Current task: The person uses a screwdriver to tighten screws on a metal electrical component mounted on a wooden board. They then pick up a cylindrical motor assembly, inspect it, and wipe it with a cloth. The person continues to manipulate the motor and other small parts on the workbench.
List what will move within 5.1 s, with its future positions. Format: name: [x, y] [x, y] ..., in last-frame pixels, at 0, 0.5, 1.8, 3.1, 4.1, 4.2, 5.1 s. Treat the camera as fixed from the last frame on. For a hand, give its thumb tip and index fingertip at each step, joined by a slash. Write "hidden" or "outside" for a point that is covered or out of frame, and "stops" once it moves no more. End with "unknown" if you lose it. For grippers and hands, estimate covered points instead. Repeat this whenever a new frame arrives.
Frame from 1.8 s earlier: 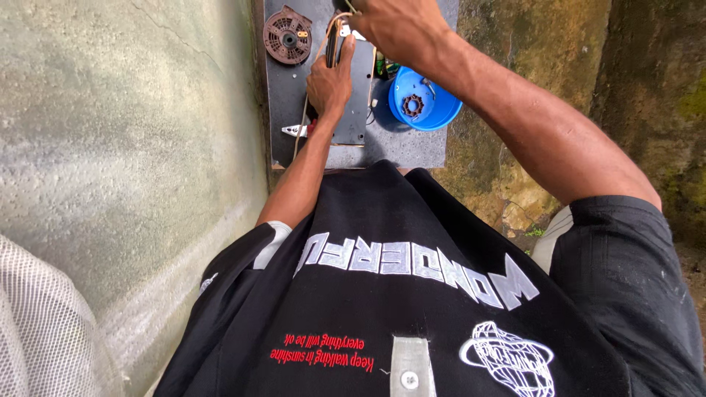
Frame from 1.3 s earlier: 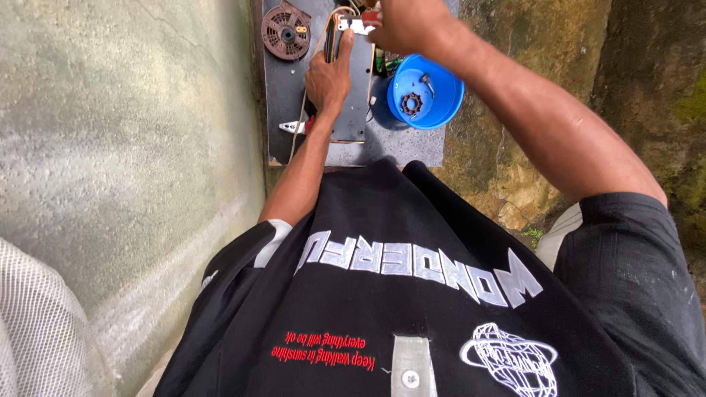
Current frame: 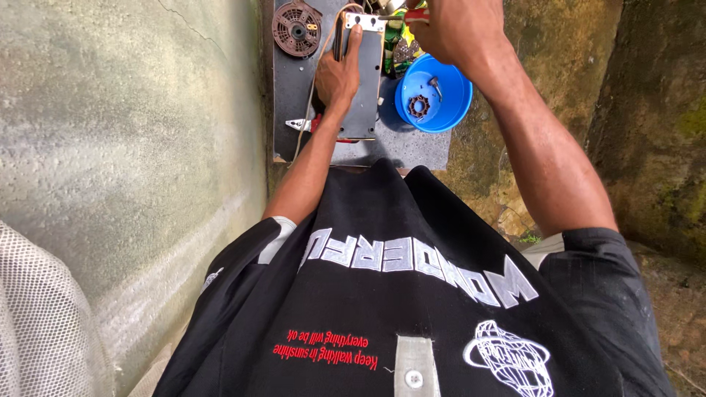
red-handled screwdriver: [414, 17] [414, 28] [405, 25] [409, 21] [405, 14] [405, 14] [398, 13]
left hand: [358, 29]/[350, 60] [361, 36]/[349, 69] [368, 40]/[354, 69] [365, 36]/[352, 70] stops
right hand: [424, 27]/[421, 9] [417, 36]/[417, 16] [411, 25]/[412, 20] [417, 22]/[419, 15] unknown

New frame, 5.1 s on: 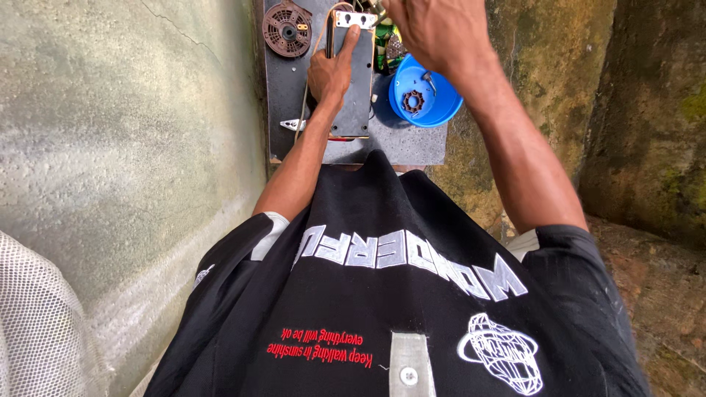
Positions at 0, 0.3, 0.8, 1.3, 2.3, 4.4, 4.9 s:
red-handled screwdriver: [385, 13] [384, 12] [381, 17] [394, 14] [401, 33] [392, 12] [393, 19]
right hand: outside/[412, 3] [386, 0]/[411, 7] [396, 11]/[412, 20] [397, 13]/[408, 10] [412, 39]/[422, 45] [412, 12]/[416, 7] [405, 10]/[415, 11]

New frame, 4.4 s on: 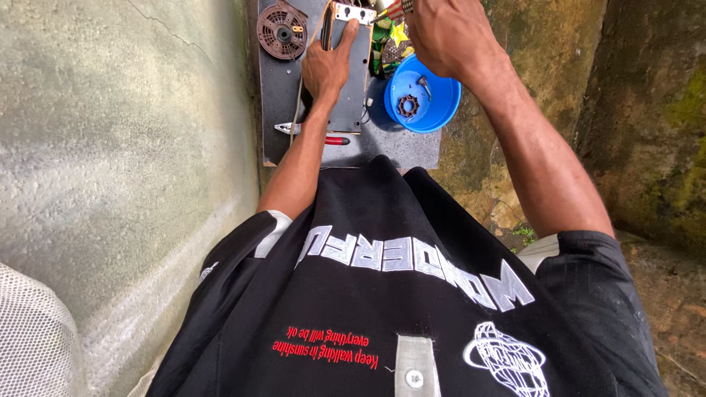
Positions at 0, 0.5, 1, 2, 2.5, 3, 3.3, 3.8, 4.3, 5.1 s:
red-handled screwdriver: [395, 10] [395, 17] [397, 17] [400, 17] [399, 25] [395, 31] [405, 26] [393, 25] [411, 30] [408, 38]

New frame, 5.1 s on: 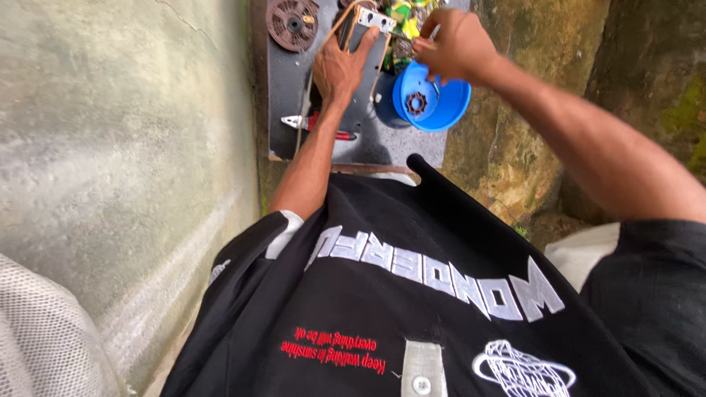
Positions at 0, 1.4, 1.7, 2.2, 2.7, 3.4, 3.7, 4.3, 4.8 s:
red-handled screwdriver: [419, 43] [432, 47] [430, 46] [429, 46] [429, 45] [428, 61] [428, 59] [417, 40] [428, 45]
left hand: [374, 37]/[348, 48] [372, 42]/[350, 58] [373, 43]/[350, 61] [375, 45]/[350, 60] [375, 45]/[349, 61] [373, 44]/[349, 62] [373, 44]/[349, 60] [372, 40]/[346, 59] [375, 43]/[340, 52]
right hand: [418, 44]/[425, 46] [433, 55]/[430, 39] [432, 56]/[429, 36] [427, 46]/[428, 38] [429, 46]/[433, 44] [436, 46]/[437, 76] [434, 46]/[442, 58] [420, 44]/[439, 38] [428, 41]/[432, 48]

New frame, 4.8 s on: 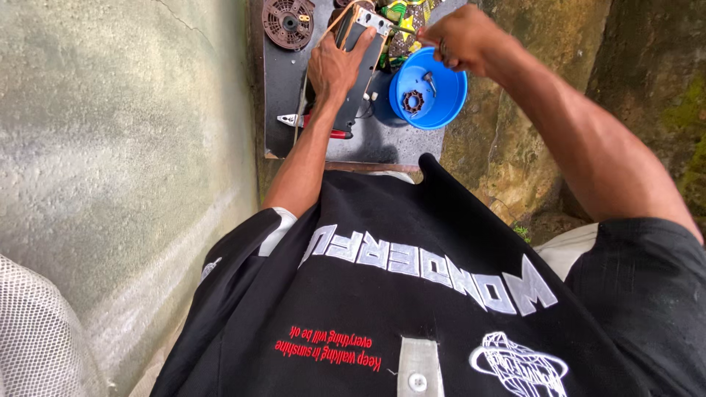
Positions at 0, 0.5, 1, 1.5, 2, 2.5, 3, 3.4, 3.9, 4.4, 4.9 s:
red-handled screwdriver: [426, 39] [414, 40] [418, 42] [431, 38] [420, 38] [417, 42] [425, 56] [425, 49] [425, 54] [422, 67] [440, 90]
left hand: [373, 37]/[338, 46] [374, 37]/[343, 49] [374, 33]/[352, 54] [372, 35]/[349, 57] [374, 37]/[350, 56] [376, 35]/[346, 33] [378, 44]/[347, 44] [379, 44]/[351, 48] [379, 45]/[349, 56] [381, 48]/[349, 49] [358, 45]/[349, 59]
right hand: [426, 34]/[430, 42] [425, 46]/[419, 41] [429, 57]/[421, 34] [431, 47]/[442, 43] [425, 47]/[432, 49] [426, 64]/[420, 42] [421, 60]/[422, 49] [420, 54]/[419, 49] [427, 62]/[419, 52] [422, 60]/[410, 59] [439, 94]/[442, 86]

